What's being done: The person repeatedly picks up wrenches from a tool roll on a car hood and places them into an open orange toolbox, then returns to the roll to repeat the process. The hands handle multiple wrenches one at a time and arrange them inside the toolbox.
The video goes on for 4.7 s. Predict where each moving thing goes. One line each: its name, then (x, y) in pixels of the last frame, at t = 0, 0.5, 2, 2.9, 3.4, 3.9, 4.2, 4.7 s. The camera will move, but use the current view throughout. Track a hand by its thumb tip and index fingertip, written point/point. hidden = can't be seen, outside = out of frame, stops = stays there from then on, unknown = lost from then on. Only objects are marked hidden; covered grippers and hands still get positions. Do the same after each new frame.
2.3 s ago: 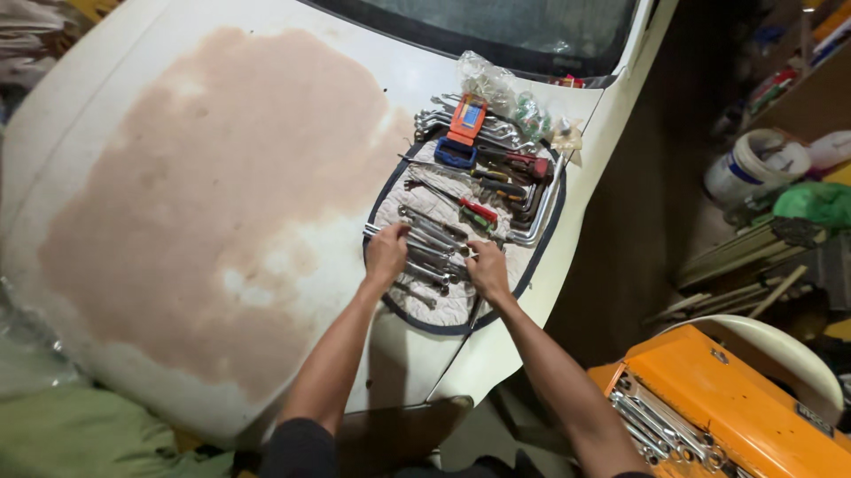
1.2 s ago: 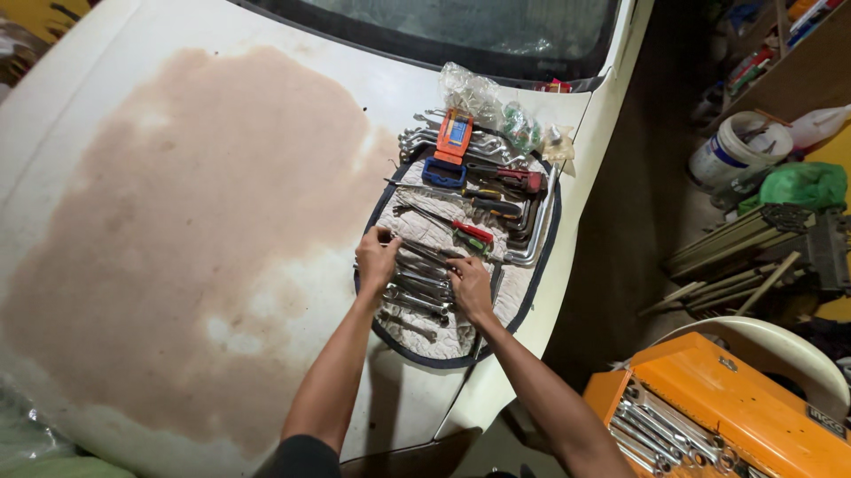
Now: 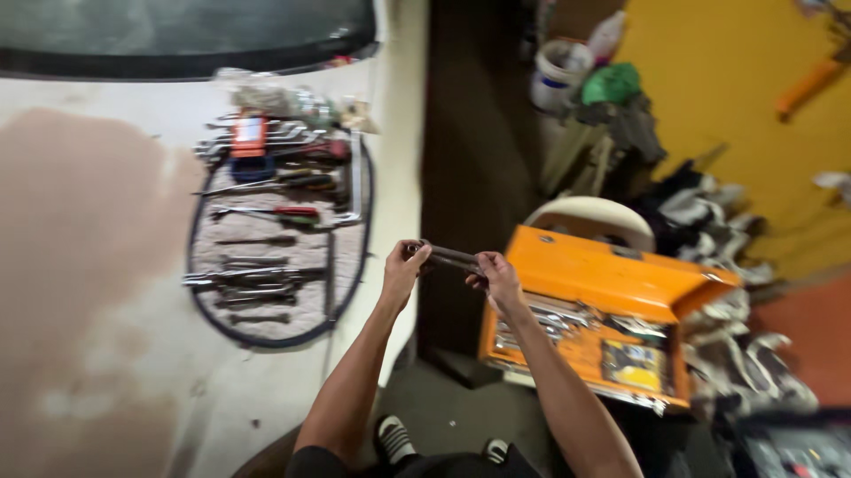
silver combination wrench: (452, 254) (533, 275) (514, 315) (547, 307) (532, 306) (508, 300) (517, 304) (507, 321)
dark steel wrench: (449, 263) (525, 283) (509, 327) (501, 335) (505, 334) (502, 329) stops
left hand: (426, 247)/(425, 246) (510, 269)/(509, 266) (489, 314)/(491, 313) (477, 303)/(480, 304) (482, 306)/(485, 302) (512, 314)/(511, 312) (504, 307)/(506, 301) (486, 325)/(493, 317)
right hand: (481, 256)/(477, 257) (558, 284)/(553, 282) (541, 321)/(536, 318) (573, 318)/(569, 315) (554, 320)/(549, 316) (520, 326)/(518, 322) (534, 301)/(531, 295) (534, 322)/(531, 317)

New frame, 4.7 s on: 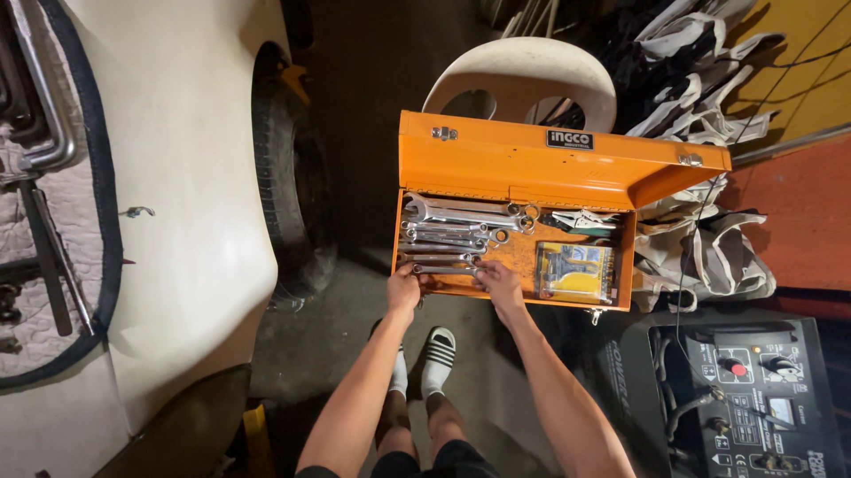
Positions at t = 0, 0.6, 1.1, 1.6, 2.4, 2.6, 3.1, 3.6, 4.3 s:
silver combination wrench: (445, 270) (449, 267) (449, 270) (436, 284) stops
small steel wrench: hidden hidden hidden hidden outside outside outside outside (67, 294)
left hand: (415, 276)/(427, 264) (417, 261)/(407, 242) (423, 278)/(407, 247) (391, 286)/(383, 262) outside outside outside outside outside/(30, 268)
right hand: (479, 273)/(477, 264) (469, 258)/(476, 245) (469, 272)/(479, 251) (460, 283)/(467, 254) (55, 416)/(36, 387) (14, 404)/outside (0, 307)/outside (4, 283)/(12, 270) (130, 302)/(128, 291)

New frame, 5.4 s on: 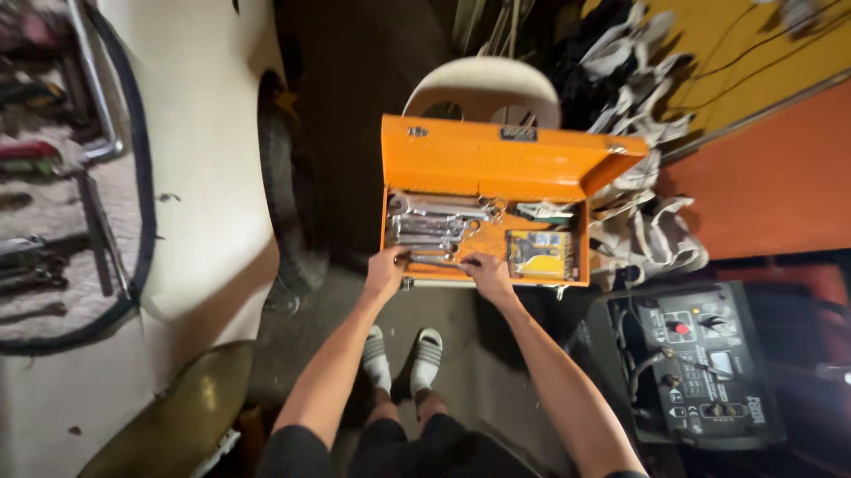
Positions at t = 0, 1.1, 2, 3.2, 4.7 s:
small steel wrench: (433, 262) (430, 262) (451, 294) (451, 294) hidden
thin silver wrench: (27, 309) (27, 309) (27, 309) (56, 311) (340, 240)
left hand: (403, 258)/(408, 247) (399, 252)/(404, 243) (420, 245)/(393, 204) (6, 348)/(13, 333) (291, 249)/(303, 229)
right hand: (462, 265)/(464, 260) (451, 262)/(452, 256) (485, 244)/(510, 197) (95, 327)/(89, 307) (377, 258)/(373, 250)

